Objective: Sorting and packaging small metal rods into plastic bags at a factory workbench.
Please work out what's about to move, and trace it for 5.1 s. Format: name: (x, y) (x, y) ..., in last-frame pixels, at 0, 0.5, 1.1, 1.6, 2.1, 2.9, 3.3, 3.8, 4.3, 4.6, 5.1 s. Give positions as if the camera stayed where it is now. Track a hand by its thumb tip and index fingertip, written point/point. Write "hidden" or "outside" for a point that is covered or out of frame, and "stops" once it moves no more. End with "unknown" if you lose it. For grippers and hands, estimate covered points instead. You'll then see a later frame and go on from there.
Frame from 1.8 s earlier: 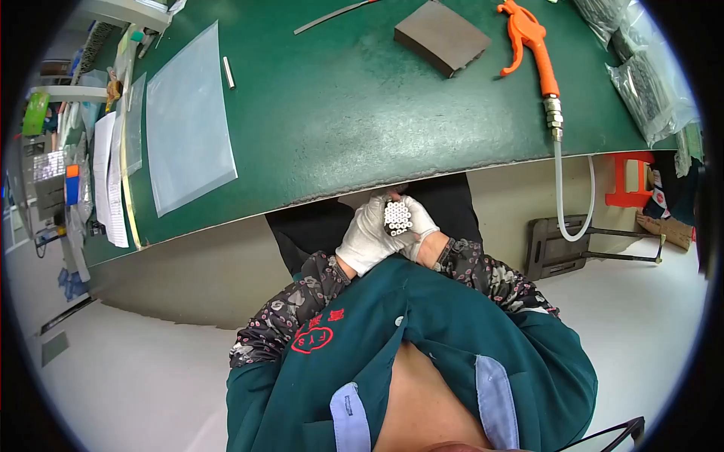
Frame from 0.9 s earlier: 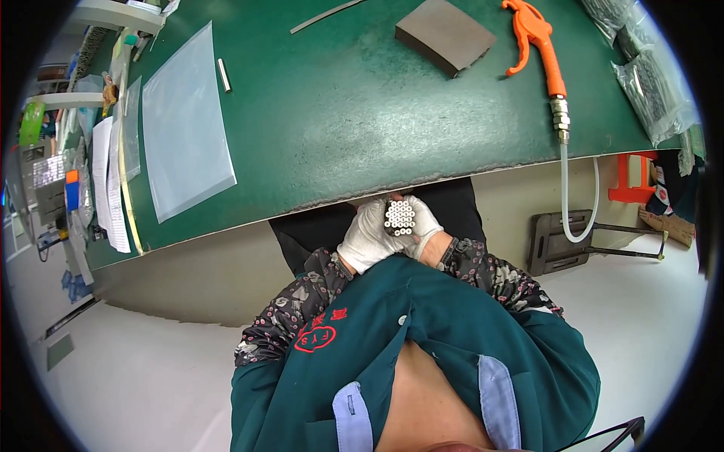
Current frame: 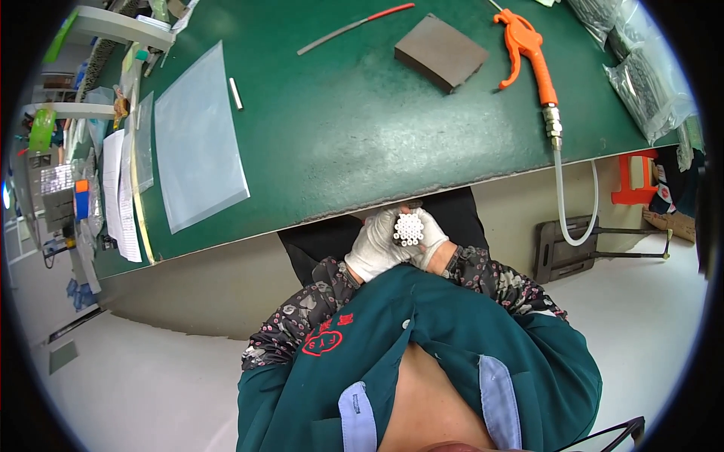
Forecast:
bundle of small metal rods: (408, 228) (431, 230) (394, 131) (393, 130) (283, 196) (276, 177) (272, 179) (268, 186) (252, 189) (280, 162) (272, 119)
translucent plastic bag: (199, 145) (199, 145) (217, 135) (211, 124) (190, 143) (193, 155) (191, 159) (187, 164) (195, 156) (201, 155) (205, 144)
left hand: (425, 254)/(407, 214) (350, 277)/(327, 254) (201, 201)/(201, 194) (204, 191)/(206, 185) (208, 176)/(194, 186) (221, 183)/(222, 153) (214, 182)/(218, 167) (223, 182)/(219, 177) (242, 180)/(233, 174) (230, 168)/(224, 165) (247, 180)/(236, 170)
right hand: (405, 207)/(395, 213) (406, 200)/(404, 206) (386, 110)/(384, 108) (390, 103)/(388, 101) (238, 171)/(234, 175) (236, 160)/(245, 157) (233, 162)/(239, 160) (231, 166)/(236, 165) (211, 171)/(216, 179) (245, 146)/(248, 150) (250, 100)/(252, 108)

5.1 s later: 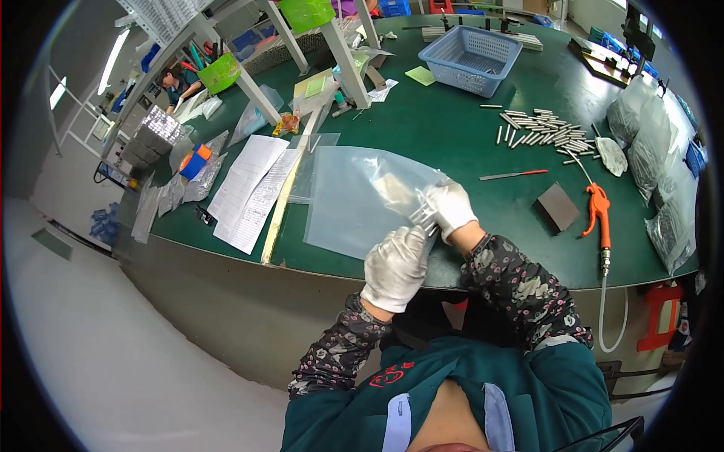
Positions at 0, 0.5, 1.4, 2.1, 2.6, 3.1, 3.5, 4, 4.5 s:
bundle of small metal rods: (424, 211) (408, 197) (370, 162) (379, 144) stops
translucent plastic bag: (371, 201) (409, 209) (358, 120) (361, 137) stops
single small metal rod: (440, 182) (440, 182) (440, 182) (440, 182) (427, 180) (459, 191) (456, 192) (456, 192) (474, 215)
thin metal file with red handle: (515, 174) (515, 174) (515, 174) (515, 174) (515, 174) (511, 180) (509, 163) (492, 193) (525, 235)
left hand: (419, 243)/(419, 232) (412, 249)/(418, 231) (299, 73)/(304, 67) (355, 127)/(344, 105) (430, 185)/(417, 185) (457, 199)/(457, 180) (454, 200)/(457, 175) (452, 200)/(459, 186) (471, 219)/(475, 206)
right hand: (423, 189)/(418, 195) (397, 213)/(394, 207) (400, 75)/(400, 73) (564, 340)/(560, 321) (547, 240)/(543, 225) (498, 188)/(498, 186) (504, 169)/(509, 160) (494, 200)/(488, 177) (525, 257)/(520, 222)

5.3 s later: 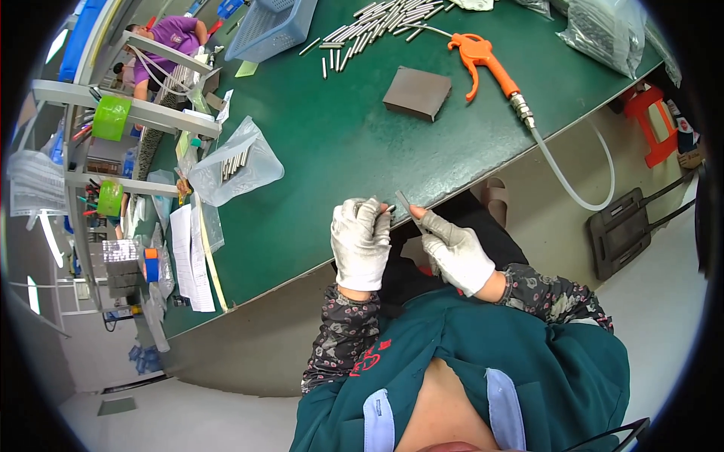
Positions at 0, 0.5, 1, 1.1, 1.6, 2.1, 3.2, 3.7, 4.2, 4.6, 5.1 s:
single small metal rod: (389, 209) (391, 210) (392, 210) (392, 210) (393, 212) (402, 217) stops
thin metal file with red handle: (420, 224) (413, 223) (410, 222) (410, 223) (409, 222) (408, 207) (409, 218) (414, 219) (414, 203) (413, 218) (412, 202)
left hand: (380, 214)/(378, 204) (380, 215)/(379, 206) (383, 215)/(381, 204) (383, 216)/(381, 205) (386, 217)/(383, 206) (396, 222)/(392, 214) stops
right hand: (424, 241)/(410, 208) (419, 242)/(405, 210) (417, 242)/(404, 210) (417, 243)/(404, 211) (418, 246)/(407, 214) (416, 222)/(404, 196) (417, 230)/(406, 202) (421, 238)/(409, 211) (419, 223)/(408, 198) (419, 236)/(407, 207) (417, 221)/(406, 195)

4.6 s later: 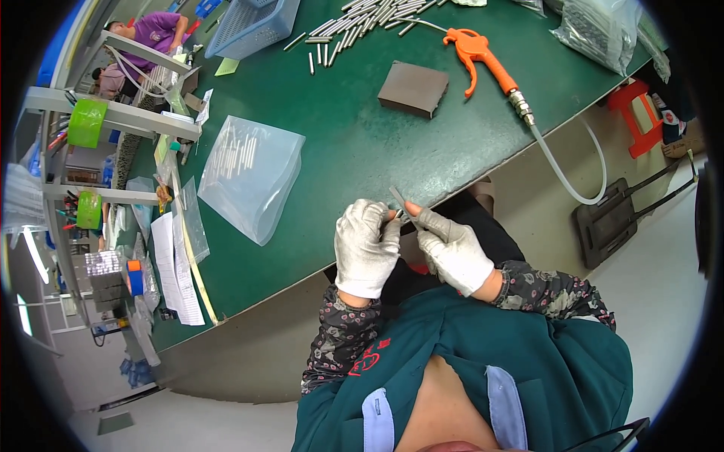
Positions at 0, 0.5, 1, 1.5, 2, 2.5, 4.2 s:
thin metal file with red handle: (413, 220) (410, 204) (411, 221) (412, 218) (409, 219) (411, 209) (410, 219)
right hand: (418, 237)/(404, 208) (414, 222)/(401, 195) (414, 236)/(401, 205) (417, 234)/(403, 202) (414, 235)/(400, 206) (416, 226)/(402, 198) (416, 235)/(400, 205)

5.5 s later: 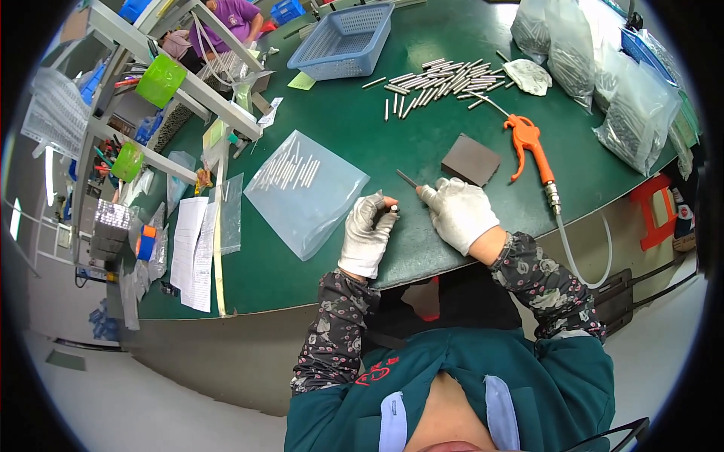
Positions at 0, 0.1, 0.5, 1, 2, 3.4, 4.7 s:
gray-brown sanding block: (471, 160) (471, 160) (467, 159) (446, 175) (395, 211) (447, 162) (405, 198)
right hand: (439, 208)/(427, 193) (440, 205)/(430, 190) (458, 179)/(465, 135) (439, 205)/(437, 156) (397, 227)/(389, 182) (437, 181)/(440, 145) (405, 220)/(405, 176)

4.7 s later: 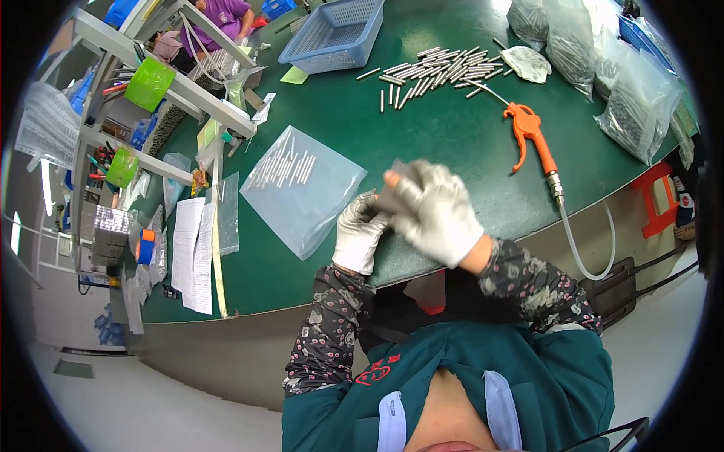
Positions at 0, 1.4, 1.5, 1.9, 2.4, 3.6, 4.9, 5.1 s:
thin metal file with red handle: hidden (430, 187) (432, 188) (434, 197) (411, 212) (400, 195) (413, 214) (413, 218)
gray-brown sanding block: (403, 191) (472, 153) stops
left hand: (390, 215)/(382, 192) (394, 214)/(390, 202) (395, 213)/(391, 202) (392, 208)/(392, 200) (390, 206)/(389, 198) (398, 217)/(398, 211) stops
right hand: (404, 212)/(403, 168) (439, 193)/(437, 185) (440, 192)/(438, 185) (448, 208)/(433, 193) (430, 233)/(407, 202) (416, 215)/(396, 188) (427, 231)/(408, 204) (427, 236)/(407, 209)

